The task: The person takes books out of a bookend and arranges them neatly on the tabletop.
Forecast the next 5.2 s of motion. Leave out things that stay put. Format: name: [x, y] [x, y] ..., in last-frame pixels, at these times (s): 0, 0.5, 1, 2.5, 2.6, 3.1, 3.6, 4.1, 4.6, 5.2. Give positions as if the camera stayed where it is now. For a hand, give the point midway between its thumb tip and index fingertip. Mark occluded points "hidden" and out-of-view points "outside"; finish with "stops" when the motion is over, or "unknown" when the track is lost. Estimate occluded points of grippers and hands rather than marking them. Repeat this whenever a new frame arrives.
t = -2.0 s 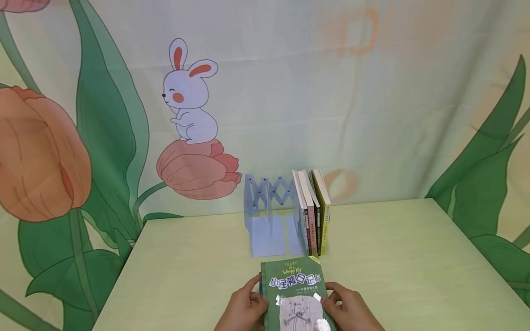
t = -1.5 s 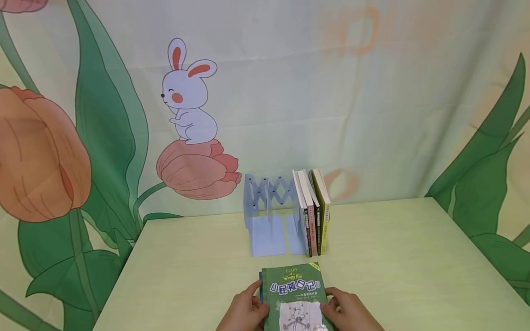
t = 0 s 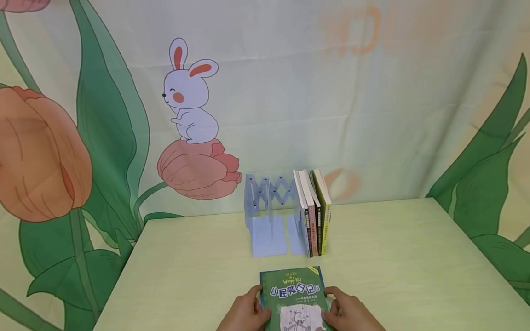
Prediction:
left hand: [262, 284] [262, 282] [259, 278] [283, 257] [285, 253] [292, 228] [298, 211] [302, 203] [297, 197] [294, 198]
right hand: [309, 288] [309, 286] [312, 279] [315, 251] [315, 250] [317, 245] stops

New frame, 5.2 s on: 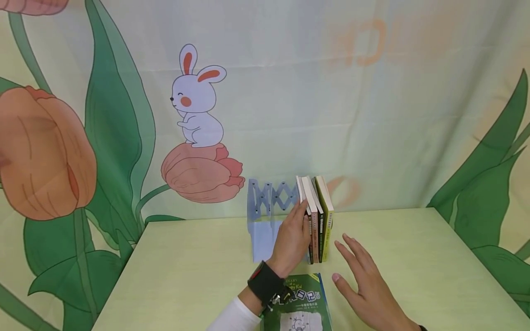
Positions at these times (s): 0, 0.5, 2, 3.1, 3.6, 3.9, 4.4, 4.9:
light blue book with red and yellow title banner: [302, 204] [302, 205] [303, 200] [296, 191] [292, 189] [291, 187] [291, 196] [285, 206]
left hand: [296, 203] [295, 203] [295, 198] [290, 189] [286, 191] [281, 188] [271, 194] [266, 205]

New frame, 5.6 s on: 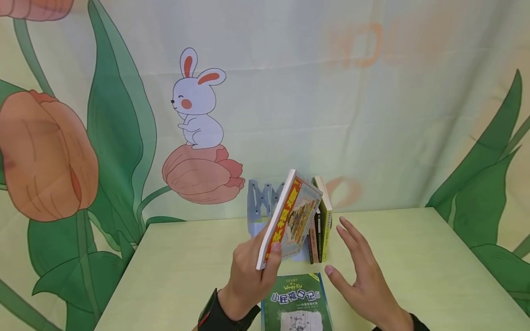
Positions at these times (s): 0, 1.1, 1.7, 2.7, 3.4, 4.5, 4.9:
light blue book with red and yellow title banner: [292, 219] [304, 251] [304, 263] [304, 272] [306, 255] [301, 269] [302, 277]
left hand: [272, 225] [276, 253] [275, 258] [269, 243] [271, 251] [267, 249] [268, 254]
right hand: [319, 238] [320, 231] [319, 237] [326, 247] [328, 243] [321, 245] [319, 248]

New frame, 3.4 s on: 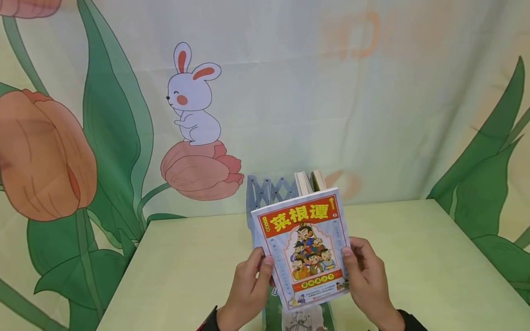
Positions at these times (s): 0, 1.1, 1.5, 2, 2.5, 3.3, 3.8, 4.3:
light blue book with red and yellow title banner: [305, 250] [301, 264] [302, 272] [303, 278] [302, 282] [301, 290] [301, 295] [298, 298]
left hand: [270, 246] [266, 245] [267, 249] [262, 243] [262, 246] [262, 254] [261, 258] [260, 263]
right hand: [327, 238] [320, 240] [319, 243] [317, 248] [316, 250] [313, 257] [311, 261] [310, 264]

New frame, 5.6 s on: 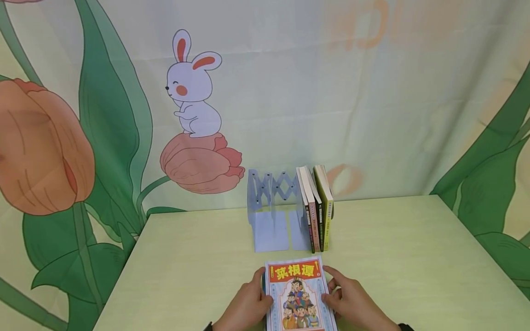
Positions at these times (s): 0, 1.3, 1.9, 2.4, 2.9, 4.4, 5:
left hand: [262, 268] [262, 267] [272, 251] [284, 227] [290, 214] [295, 201] [296, 201]

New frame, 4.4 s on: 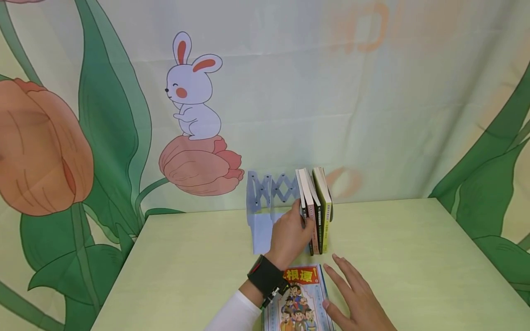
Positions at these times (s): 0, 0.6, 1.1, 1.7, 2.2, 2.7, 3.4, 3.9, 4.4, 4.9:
dark illustrated comic book: [304, 208] [304, 207] [303, 208] [303, 209] [301, 204] [299, 200] [297, 198] [294, 196] [289, 196] [283, 200]
left hand: [294, 203] [295, 203] [294, 201] [293, 198] [291, 195] [288, 193] [289, 206] [286, 207] [278, 209] [268, 203]

